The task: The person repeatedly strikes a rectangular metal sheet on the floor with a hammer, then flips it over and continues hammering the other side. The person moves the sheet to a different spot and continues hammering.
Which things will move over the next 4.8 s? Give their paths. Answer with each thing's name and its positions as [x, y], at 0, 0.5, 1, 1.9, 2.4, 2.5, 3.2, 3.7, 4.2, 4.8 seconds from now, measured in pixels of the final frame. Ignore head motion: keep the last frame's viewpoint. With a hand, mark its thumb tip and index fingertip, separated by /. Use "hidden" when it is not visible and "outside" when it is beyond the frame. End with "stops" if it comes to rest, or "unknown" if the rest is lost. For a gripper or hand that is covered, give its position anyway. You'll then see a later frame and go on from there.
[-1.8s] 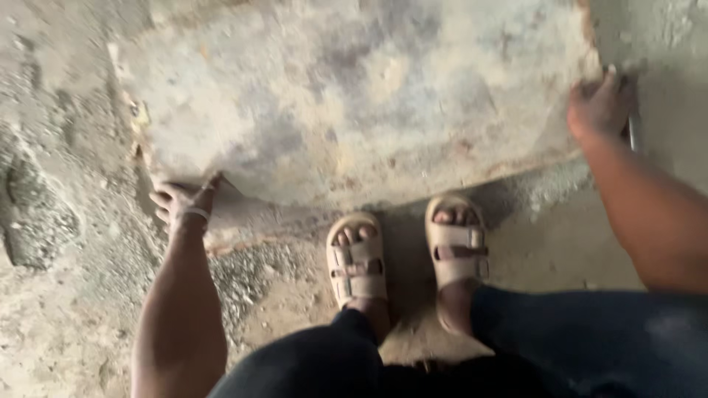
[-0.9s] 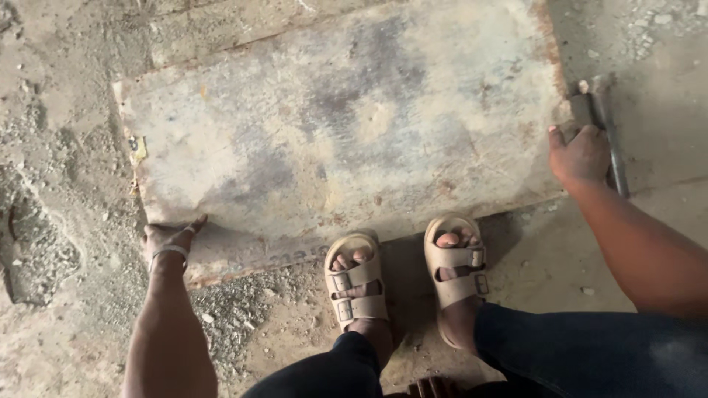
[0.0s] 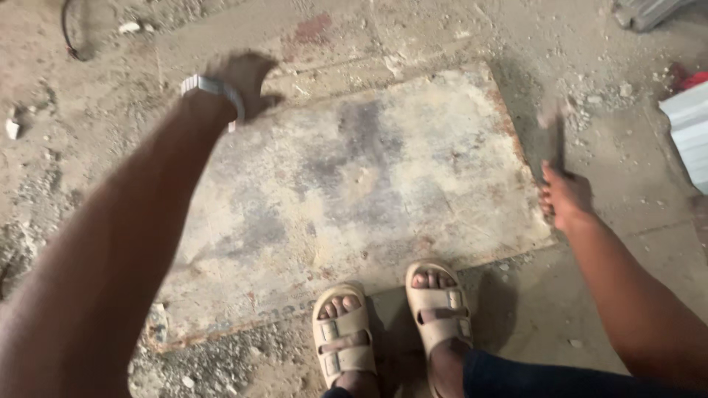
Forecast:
metal-handled hammer: [558, 149] [463, 149] outside [468, 73] [480, 0] [467, 21] [446, 50] [440, 2] [387, 80] [361, 107]
left hand: [285, 101]/[275, 63] [302, 121]/[292, 92] [306, 198]/[284, 154] [305, 197]/[282, 152] [306, 197]/[283, 154] [306, 197]/[282, 155] [307, 195]/[283, 156] [307, 190]/[283, 155] [310, 188]/[281, 156] [311, 204]/[285, 156]
right hand: [544, 164]/[545, 180] [459, 181]/[466, 189] [536, 6]/[533, 10] [469, 81]/[483, 80] [467, 31]/[472, 31] [452, 59]/[470, 51] [443, 77]/[456, 80] [436, 39]/[437, 47] [403, 113]/[416, 127] [383, 135]/[398, 137]

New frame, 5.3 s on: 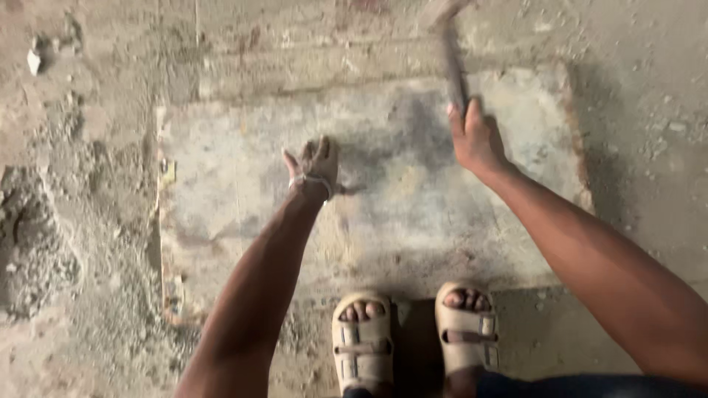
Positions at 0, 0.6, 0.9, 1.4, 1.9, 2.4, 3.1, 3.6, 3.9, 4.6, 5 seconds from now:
metal-handled hammer: [455, 64] [502, 9] [432, 111] [458, 10] [390, 110] [363, 50] [321, 37] [313, 109] [236, 6] [170, 11] [241, 66]
left hand: [353, 198]/[333, 139] [349, 195]/[307, 139] [347, 200]/[309, 141] [345, 198]/[306, 139] [389, 140]/[380, 152] [366, 89]/[355, 91] [338, 81]/[327, 114] [322, 145]/[305, 162] [271, 30]/[282, 63] [230, 54]/[245, 83] [260, 101]/[260, 135]
right hand: [448, 109]/[465, 100] [477, 30]/[482, 28] [435, 151]/[449, 159] [435, 50]/[440, 50] [381, 180]/[384, 157] [418, 194]/[413, 194] [417, 198]/[414, 200] [417, 169]/[419, 117] [417, 165]/[422, 121] [421, 166]/[426, 129] [419, 167]/[423, 130]

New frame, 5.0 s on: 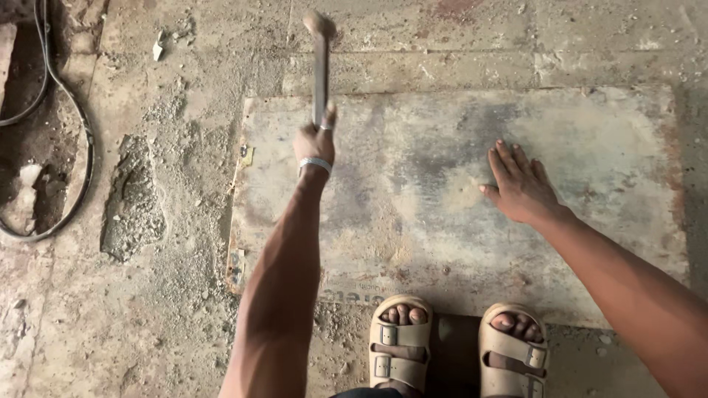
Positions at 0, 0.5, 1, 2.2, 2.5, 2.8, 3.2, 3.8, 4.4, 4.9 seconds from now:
metal-handled hammer: [321, 72] [324, 104] [262, 52] [138, 27] [252, 115] [135, 17] [229, 129] [223, 131] [180, 103] [112, 98]
left hand: [333, 105]/[329, 136] [331, 123]/[314, 138] [279, 80]/[276, 108] [190, 72]/[216, 81] [271, 124]/[259, 155] [181, 65]/[207, 92] [247, 134]/[229, 160] [241, 139]/[234, 164] [204, 141]/[202, 141] [170, 153]/[189, 165]
right hand: [484, 183]/[494, 145] [481, 185]/[491, 147] [484, 186]/[492, 149] [483, 195]/[489, 159] [482, 194]/[488, 158] [486, 201]/[491, 164] [487, 204]/[489, 166] [491, 206]/[492, 167] [493, 209]/[498, 171] [492, 209]/[499, 171]

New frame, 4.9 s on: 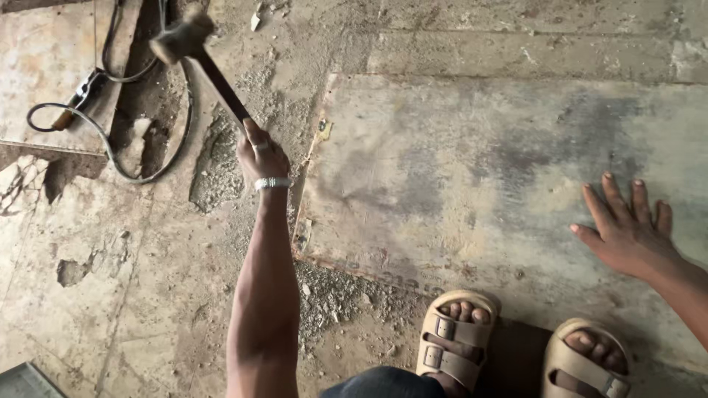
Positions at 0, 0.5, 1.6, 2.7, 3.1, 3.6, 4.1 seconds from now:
metal-handled hammer: [216, 80] [266, 126] [295, 160] [275, 185] [197, 177] [261, 212] [285, 239]
left hand: [256, 132]/[270, 145] [283, 156]/[291, 182] [301, 185]/[302, 210] [276, 205]/[285, 226] [234, 203]/[257, 219] [267, 238]/[277, 262] [280, 254]/[282, 279]
right hand: [574, 230]/[590, 188] [566, 231]/[577, 187] [446, 233]/[429, 190] [452, 236]/[434, 192] [457, 233]/[438, 190] [463, 234]/[443, 194] [469, 233]/[449, 193]

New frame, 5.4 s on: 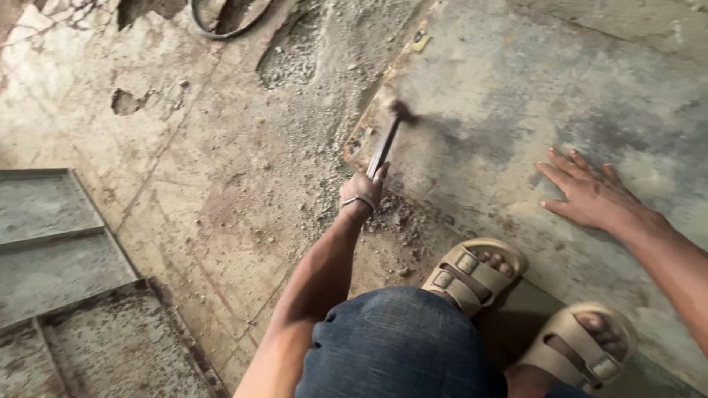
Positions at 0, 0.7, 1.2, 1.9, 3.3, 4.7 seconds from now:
metal-handled hammer: [385, 142] [631, 152] outside outside [681, 311] outside
left hand: [380, 153]/[369, 170] [580, 207]/[568, 195] [531, 279]/[569, 232] [531, 287]/[580, 260] [536, 291]/[570, 262] [527, 152]/[565, 124]
right hand: [546, 205]/[545, 167] [579, 190]/[569, 197] outside outside [660, 389]/outside outside

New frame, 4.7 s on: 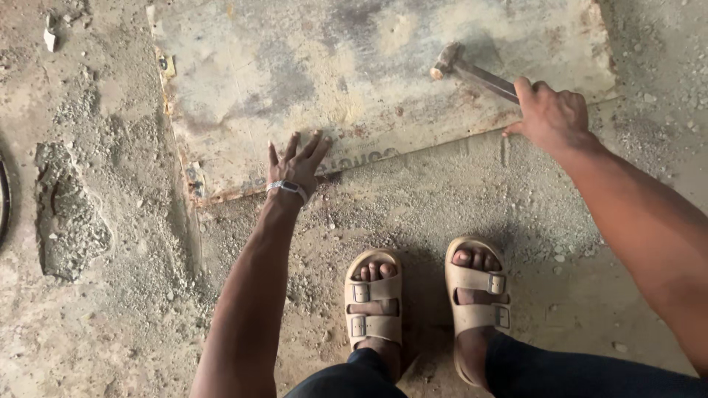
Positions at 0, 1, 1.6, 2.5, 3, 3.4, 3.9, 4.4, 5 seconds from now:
metal-handled hammer: [487, 78] [609, 100] [680, 75] [657, 56] [630, 61] outside [658, 62] [588, 81] [530, 74]
left hand: [326, 176]/[332, 138] [337, 164]/[315, 124] [340, 167]/[319, 124] [345, 166]/[317, 125] [349, 165]/[324, 126] [346, 164]/[321, 124] [347, 166]/[326, 127] [344, 165]/[326, 121] [347, 179]/[324, 124]
right hand: [503, 138]/[526, 90] [587, 130]/[595, 144] [627, 100]/[613, 131] [638, 85]/[634, 106] [611, 92]/[611, 109] [683, 56]/[670, 60] [620, 113]/[610, 129] [577, 127]/[579, 147] [527, 122]/[530, 132]

